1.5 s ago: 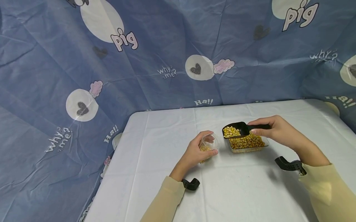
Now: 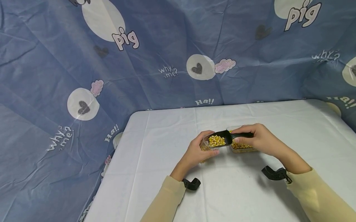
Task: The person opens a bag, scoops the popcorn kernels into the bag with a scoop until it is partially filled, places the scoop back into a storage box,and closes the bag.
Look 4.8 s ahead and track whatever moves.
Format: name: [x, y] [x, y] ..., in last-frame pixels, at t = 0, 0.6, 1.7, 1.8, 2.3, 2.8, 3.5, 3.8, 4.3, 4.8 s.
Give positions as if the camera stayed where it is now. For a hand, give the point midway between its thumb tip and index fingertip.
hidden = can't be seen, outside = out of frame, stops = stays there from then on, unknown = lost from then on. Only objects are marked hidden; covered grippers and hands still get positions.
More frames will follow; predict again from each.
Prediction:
black plastic scoop: [224, 138] [220, 137] [220, 136] [220, 135] [220, 135] [223, 132] [239, 124] [243, 127] [244, 130] [245, 136]
left hand: [213, 141] [212, 140] [211, 136] [211, 136] [210, 137] stops
right hand: [228, 137] [224, 136] [223, 137] [223, 137] [224, 136] [228, 133] [243, 125] [245, 126] [246, 130] [246, 135]

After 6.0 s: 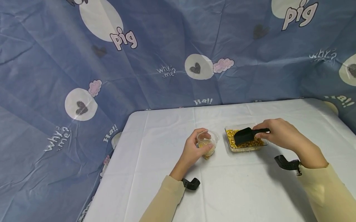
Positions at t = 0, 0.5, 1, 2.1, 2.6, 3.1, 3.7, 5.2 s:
black plastic scoop: [249, 134] [255, 132] [261, 130] [263, 134] [258, 134] [255, 135] [252, 136] [250, 133]
right hand: [250, 134] [256, 131] [262, 130] [263, 135] [258, 135] [254, 136] [250, 136] [252, 133]

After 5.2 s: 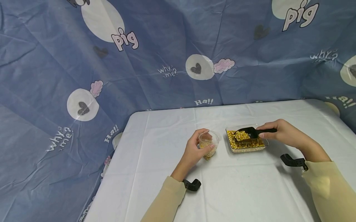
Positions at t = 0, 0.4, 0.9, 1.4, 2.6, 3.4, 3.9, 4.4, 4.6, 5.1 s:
black plastic scoop: [251, 133] [251, 131] [251, 129] [252, 127] [249, 124] [246, 125] [241, 126] [236, 129] [233, 131] [228, 134]
right hand: [253, 133] [253, 131] [254, 129] [256, 126] [253, 123] [249, 123] [244, 125] [239, 128] [236, 130] [231, 132]

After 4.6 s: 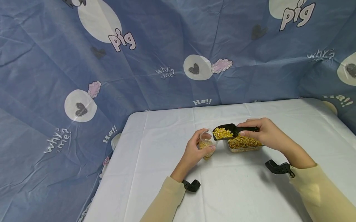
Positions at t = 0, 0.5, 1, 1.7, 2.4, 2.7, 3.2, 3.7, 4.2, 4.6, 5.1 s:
black plastic scoop: [231, 131] [226, 134] [222, 134] [222, 134] [220, 135] [217, 137] [214, 138] [219, 134] [229, 128] [237, 127] [242, 128]
right hand: [234, 130] [229, 133] [225, 134] [224, 134] [222, 136] [219, 138] [217, 138] [221, 135] [232, 129] [240, 127] [244, 127]

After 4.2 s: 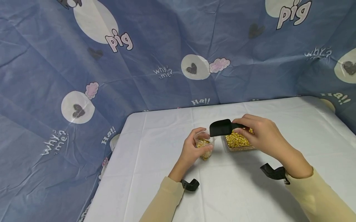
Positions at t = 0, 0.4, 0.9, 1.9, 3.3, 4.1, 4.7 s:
black plastic scoop: [226, 127] [234, 126] [239, 127] [239, 134] [244, 134] stops
right hand: [230, 128] [238, 126] [242, 127] [244, 134] [240, 122] [220, 133] [210, 144]

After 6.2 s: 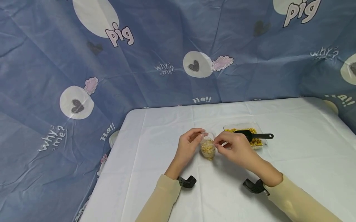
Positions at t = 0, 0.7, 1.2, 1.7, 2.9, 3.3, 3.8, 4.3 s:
left hand: [200, 133] [198, 133] [199, 134] [198, 134] [202, 136] [203, 138] [205, 138] [208, 141]
right hand: [211, 145] [218, 140] [220, 135] [218, 131] [218, 137] [217, 138] [216, 139] [214, 141]

